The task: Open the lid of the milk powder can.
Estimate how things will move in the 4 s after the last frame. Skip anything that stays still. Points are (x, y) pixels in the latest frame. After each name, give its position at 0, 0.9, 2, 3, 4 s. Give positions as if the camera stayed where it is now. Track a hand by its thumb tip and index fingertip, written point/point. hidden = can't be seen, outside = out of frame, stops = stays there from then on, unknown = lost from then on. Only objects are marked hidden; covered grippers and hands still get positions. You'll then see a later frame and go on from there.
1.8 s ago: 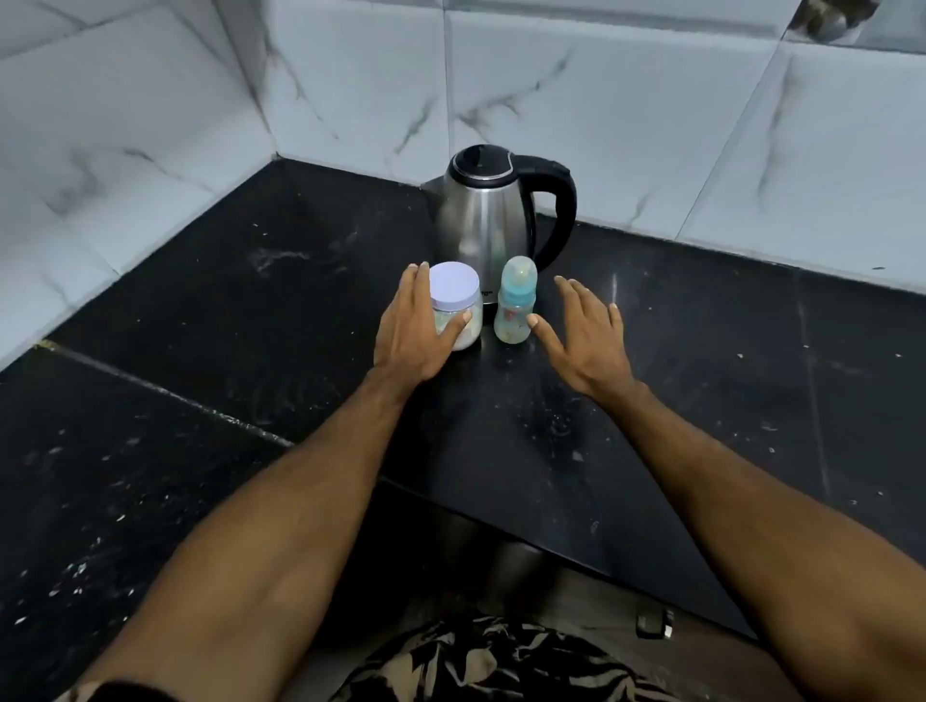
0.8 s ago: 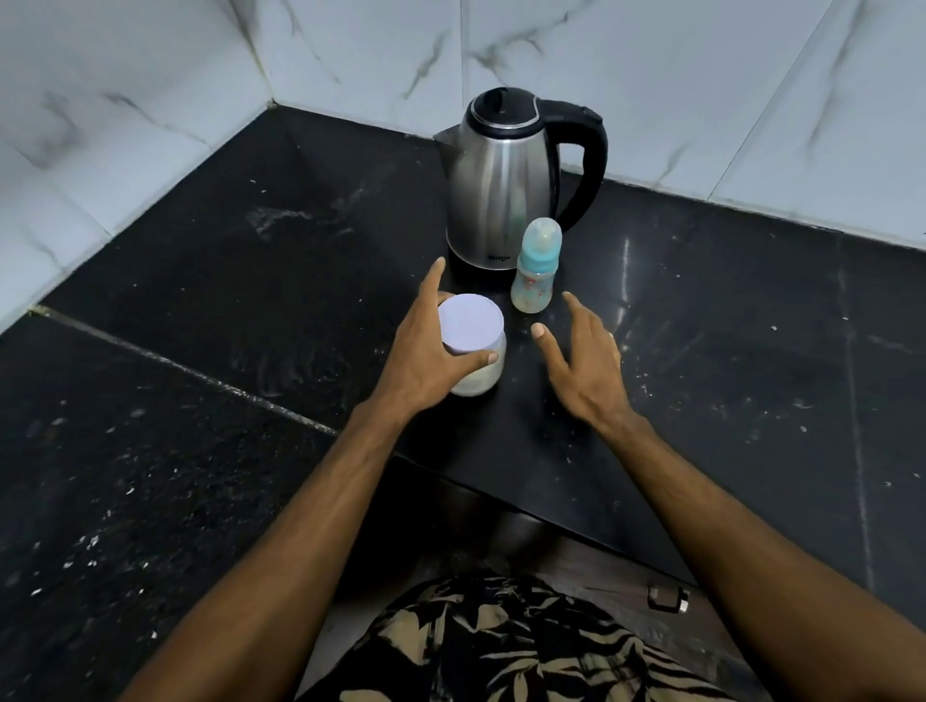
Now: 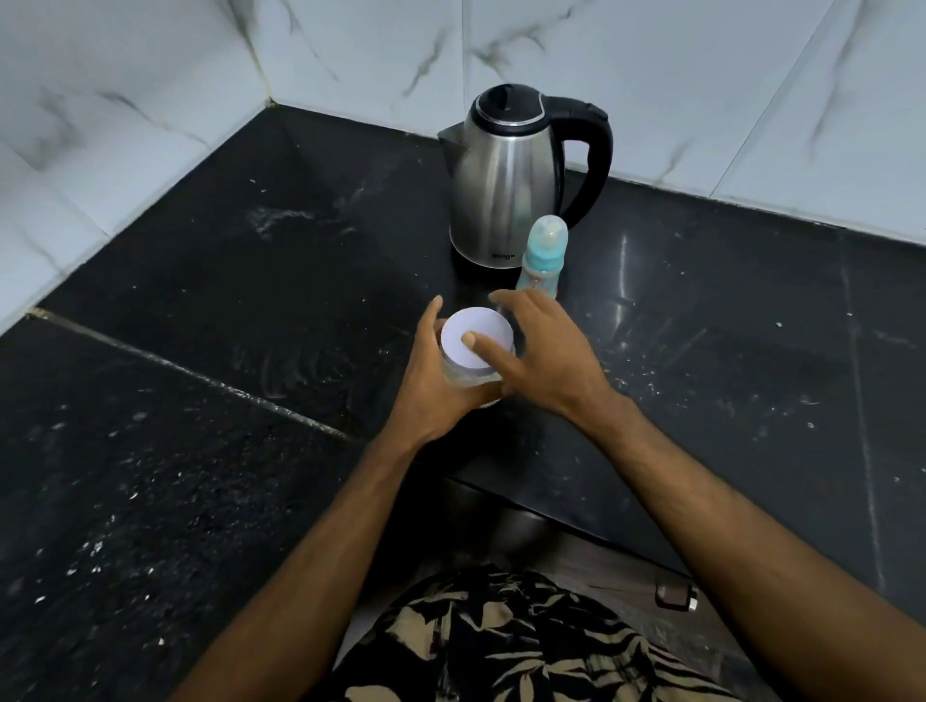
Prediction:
left hand: (509, 389)/(439, 299) (497, 393)/(463, 317) (490, 397)/(464, 320) (504, 399)/(466, 322) (499, 400)/(461, 319)
right hand: (466, 336)/(493, 296) (433, 374)/(475, 327) (464, 386)/(438, 293) (444, 369)/(459, 297) (458, 382)/(441, 309)

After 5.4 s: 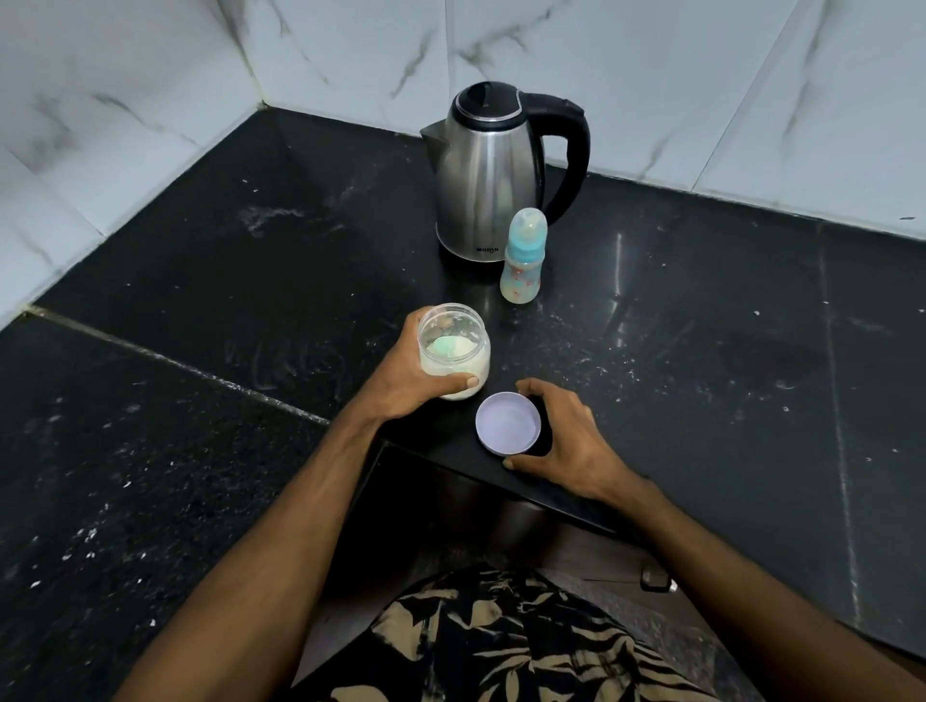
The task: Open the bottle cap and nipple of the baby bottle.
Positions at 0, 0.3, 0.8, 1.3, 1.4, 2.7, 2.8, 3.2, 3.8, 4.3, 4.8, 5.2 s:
clear milk powder jar: (456, 355) (457, 354) (478, 349) stops
clear baby bottle: (521, 278) (521, 278) (521, 278) (528, 277) (535, 280) (586, 368) stops
clear dome bottle cap: (528, 226) (528, 226) (528, 226) (533, 226) (542, 229) (615, 324) (621, 319) (690, 296) (741, 354) (752, 355) stops
nipple with turquoise ring: (525, 249) (525, 249) (525, 249) (531, 245) (539, 246) hidden hidden (599, 338) (598, 338) (597, 335) (608, 332) (608, 330)
left hand: (473, 386)/(445, 317) (479, 387)/(449, 317) (512, 265)/(478, 227) (549, 254)/(522, 224) (557, 258)/(533, 229) (613, 377)/(600, 328) (616, 376)/(602, 329) (607, 379)/(599, 326) (608, 382)/(595, 328) (597, 375)/(598, 334) (608, 374)/(602, 320) (592, 366)/(588, 343)
right hand: (508, 463)/(519, 389) (515, 436)/(533, 366) (546, 367)/(567, 315) (576, 306)/(601, 263) (582, 294)/(608, 254) (582, 344)/(602, 299) (591, 333)/(611, 291) (656, 302)/(688, 276) (712, 358)/(750, 333) (575, 345)/(616, 291) (583, 350)/(612, 306) (564, 323)/(618, 293)

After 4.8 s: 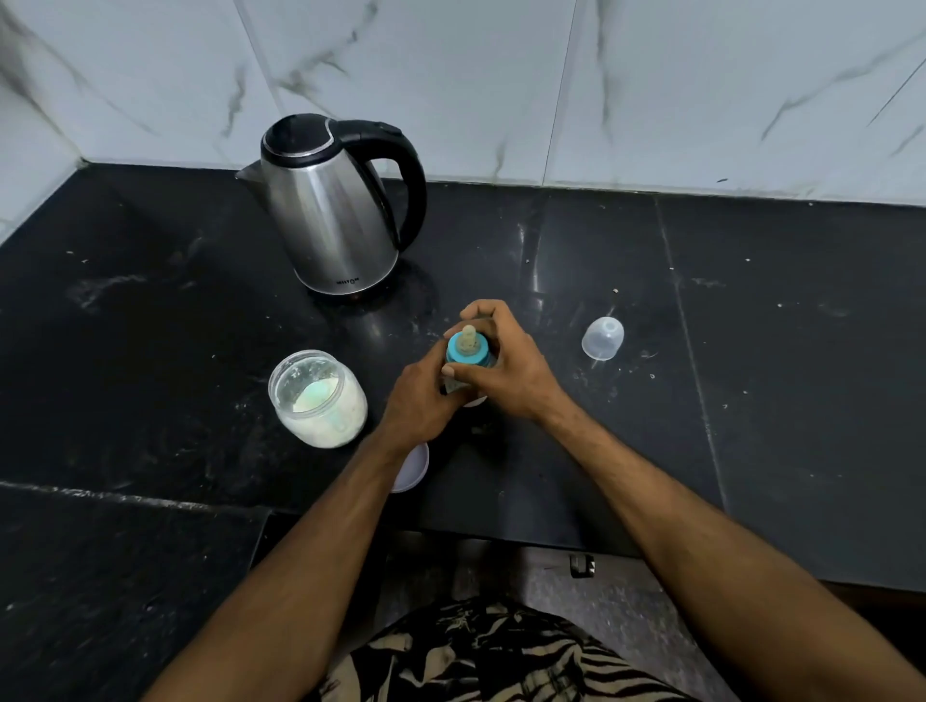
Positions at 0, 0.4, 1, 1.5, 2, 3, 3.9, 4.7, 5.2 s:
nipple with turquoise ring: (467, 346) (467, 344) (468, 342) (470, 346) (469, 344) (470, 345) (471, 345) (469, 342) (519, 332)
left hand: (481, 385)/(466, 332) (467, 379)/(461, 356) (482, 389)/(469, 350) (485, 389)/(474, 347) stops
right hand: (446, 370)/(465, 319) (422, 347)/(469, 306) (444, 365)/(444, 309) (437, 371)/(468, 318) (441, 366)/(473, 311) (460, 373)/(474, 316) (445, 368)/(478, 305) (443, 365)/(475, 306) (494, 353)/(527, 294)

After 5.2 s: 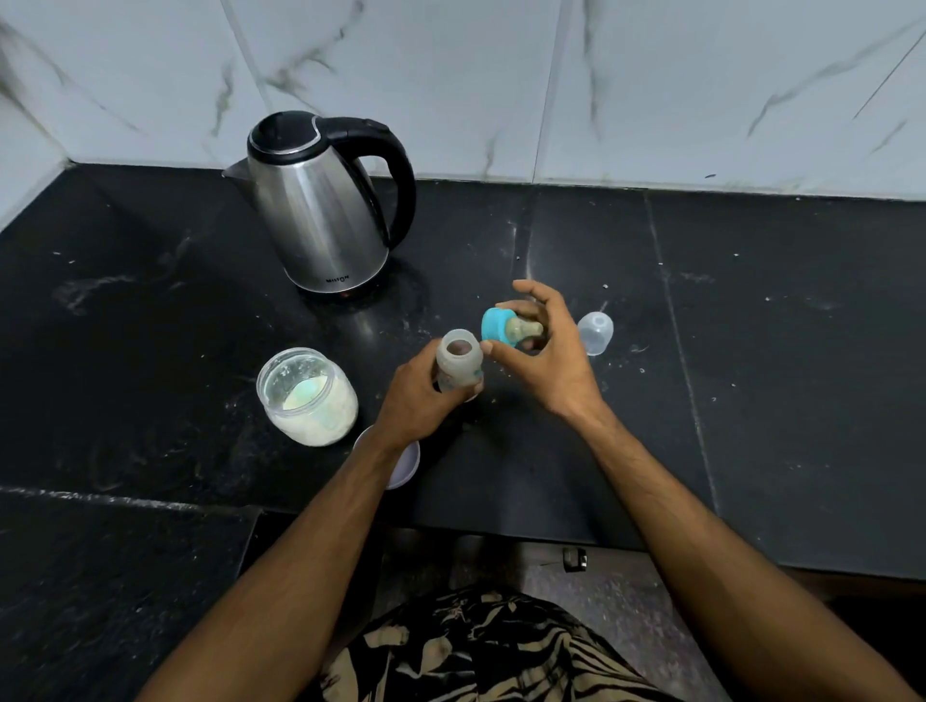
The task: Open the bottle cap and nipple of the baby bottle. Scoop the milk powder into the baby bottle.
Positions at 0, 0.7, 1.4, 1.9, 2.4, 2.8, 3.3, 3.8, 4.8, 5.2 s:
clear milk powder jar: (308, 398) (308, 398) (308, 398) (308, 398) (308, 398) (308, 398) (308, 398) (296, 407) (299, 412) (300, 415)
nipple with turquoise ring: (508, 327) (586, 366) (586, 368) (589, 385) stops
left hand: (481, 384)/(468, 344) (478, 388)/(464, 346) (481, 389)/(462, 348) (490, 395)/(461, 344) (449, 409)/(404, 351) (383, 447)/(362, 415) (322, 436)/(252, 395) (342, 427)/(285, 372) (345, 434)/(283, 379) (344, 436)/(282, 380)
right hand: (484, 349)/(516, 290) (580, 395)/(582, 324) (565, 367)/(578, 315) (545, 378)/(550, 340) (515, 381)/(518, 356) (420, 436)/(421, 428) (328, 384)/(320, 378) (303, 403)/(322, 418) (307, 410)/(309, 413) (312, 383)/(307, 379)

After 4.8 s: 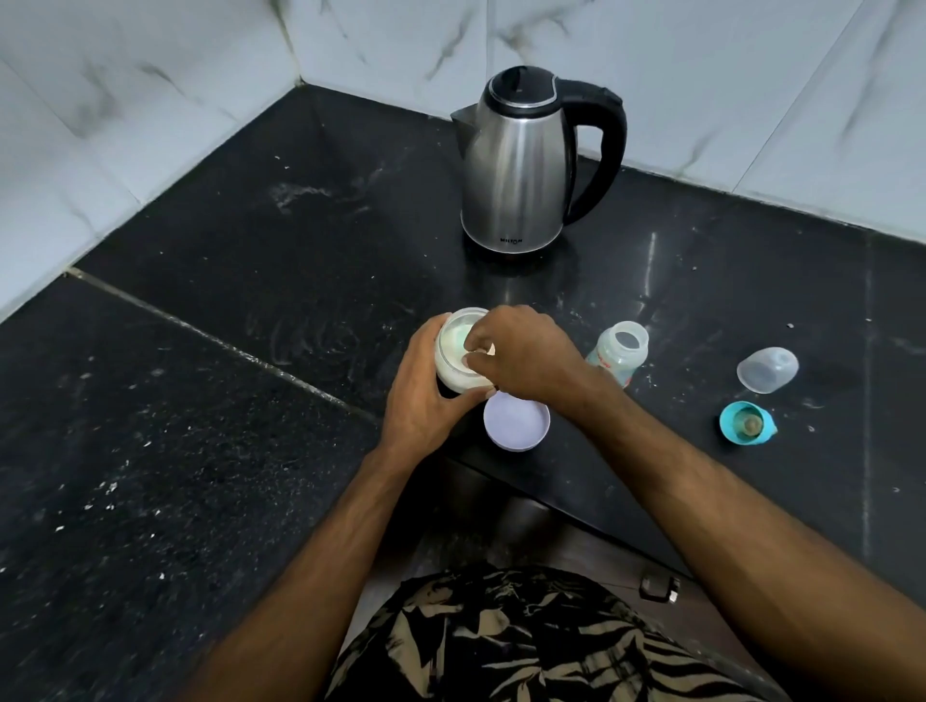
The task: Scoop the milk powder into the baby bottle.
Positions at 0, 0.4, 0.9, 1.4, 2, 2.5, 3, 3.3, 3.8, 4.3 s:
mint green measuring scoop: (462, 340) (460, 349) (452, 362) (455, 356) (451, 354) (454, 369) (456, 338) (456, 335) (463, 328) (486, 308)
left hand: (497, 386)/(460, 318) (495, 387)/(457, 319) (493, 389)/(452, 323) (494, 390)/(455, 322) (491, 391)/(450, 322) (492, 388)/(453, 322) (490, 383)/(449, 315) (490, 382)/(445, 312) (489, 376)/(450, 311) (495, 375)/(439, 301)
right hand: (471, 353)/(468, 356) (485, 330)/(479, 324) (472, 346)/(470, 345) (478, 345)/(482, 344) (469, 329)/(469, 329) (469, 353)/(465, 360) (481, 322)/(489, 321) (483, 320)/(489, 317) (492, 314)/(500, 312) (518, 293)/(529, 292)

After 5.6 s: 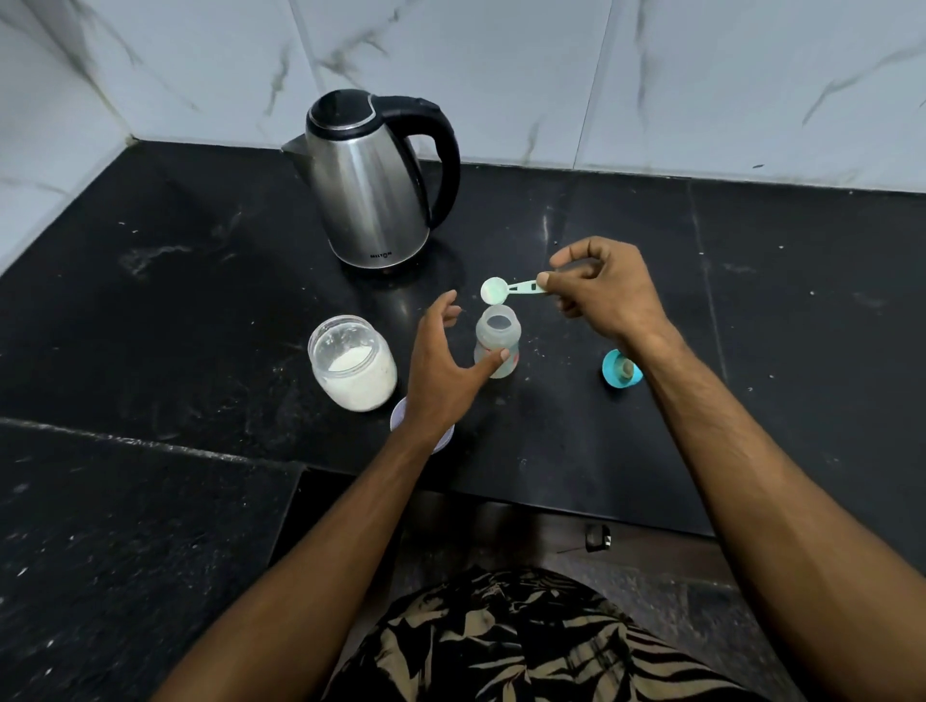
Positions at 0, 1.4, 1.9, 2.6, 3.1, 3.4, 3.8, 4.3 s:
mint green measuring scoop: (511, 290) (500, 320) (500, 320) (500, 323) (511, 307) (513, 304) (514, 290) (392, 299)
left hand: (507, 353)/(454, 295) (516, 355)/(490, 318) (517, 355)/(491, 318) (518, 356)/(490, 318) (517, 356)/(489, 319) (516, 355)/(489, 318) (500, 368)/(463, 321) (476, 389)/(442, 348)
right hand: (541, 277)/(555, 266) (503, 316)/(506, 312) (507, 323)/(500, 314) (505, 326)/(499, 317) (520, 293)/(514, 294) (531, 283)/(528, 281) (538, 264)/(535, 262) (417, 269)/(414, 265)

